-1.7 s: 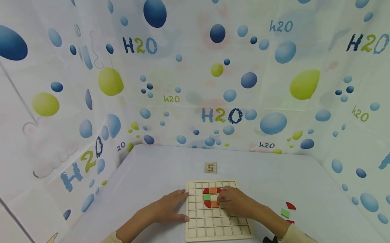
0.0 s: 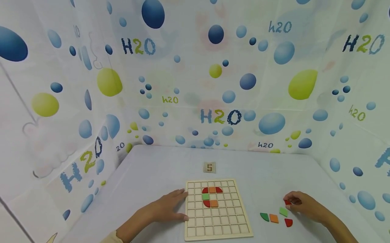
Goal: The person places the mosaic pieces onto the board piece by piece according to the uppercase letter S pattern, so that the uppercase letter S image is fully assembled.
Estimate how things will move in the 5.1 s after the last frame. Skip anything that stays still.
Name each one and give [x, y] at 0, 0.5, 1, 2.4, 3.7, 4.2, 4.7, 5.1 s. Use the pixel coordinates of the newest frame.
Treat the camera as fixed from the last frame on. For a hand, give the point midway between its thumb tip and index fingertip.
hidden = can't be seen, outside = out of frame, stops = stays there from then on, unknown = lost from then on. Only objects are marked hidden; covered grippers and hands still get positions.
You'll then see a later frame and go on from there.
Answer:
red quarter-circle mosaic piece: [288, 202] [285, 199] [262, 196] [220, 202] stops
right hand: [280, 203] [276, 201] [254, 198] [215, 206] [263, 195] [277, 210] stops

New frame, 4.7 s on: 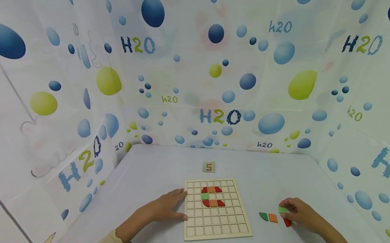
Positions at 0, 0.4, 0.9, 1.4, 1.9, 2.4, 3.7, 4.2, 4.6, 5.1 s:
light green square mosaic piece: [283, 210] [282, 208] [279, 206] [255, 201] [226, 209] [223, 211] stops
right hand: [275, 210] [275, 209] [272, 207] [248, 202] [219, 210] [216, 215] [245, 206] [279, 222] stops

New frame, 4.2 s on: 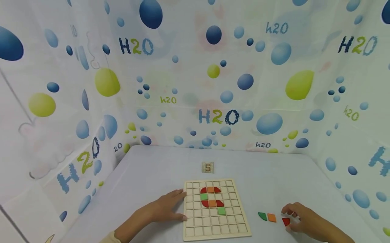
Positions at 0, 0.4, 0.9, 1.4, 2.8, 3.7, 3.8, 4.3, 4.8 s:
red quarter-circle mosaic piece: [286, 221] [286, 221] [286, 219] [268, 208] [222, 219] stops
right hand: [278, 221] [279, 222] [278, 220] [260, 211] [219, 224] [218, 223] [218, 222] [245, 203] [262, 215]

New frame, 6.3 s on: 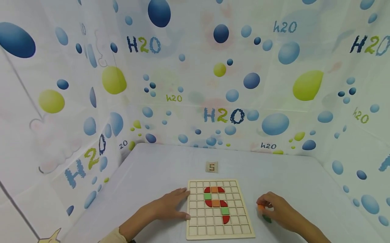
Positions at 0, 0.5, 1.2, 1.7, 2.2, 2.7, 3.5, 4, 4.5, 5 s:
orange square mosaic piece: [261, 207] [224, 214] [218, 219] [218, 219] [218, 220] [218, 220] [218, 220] [218, 220] hidden hidden
dark green quarter-circle mosaic piece: [267, 219] [267, 219] [267, 219] [267, 219] [267, 219] [267, 216] [260, 213] [232, 208] [210, 215] [209, 219]
right hand: [252, 208] [217, 218] [212, 225] [214, 224] [248, 206] [261, 218] [253, 215] [225, 211] [203, 218] [202, 223]

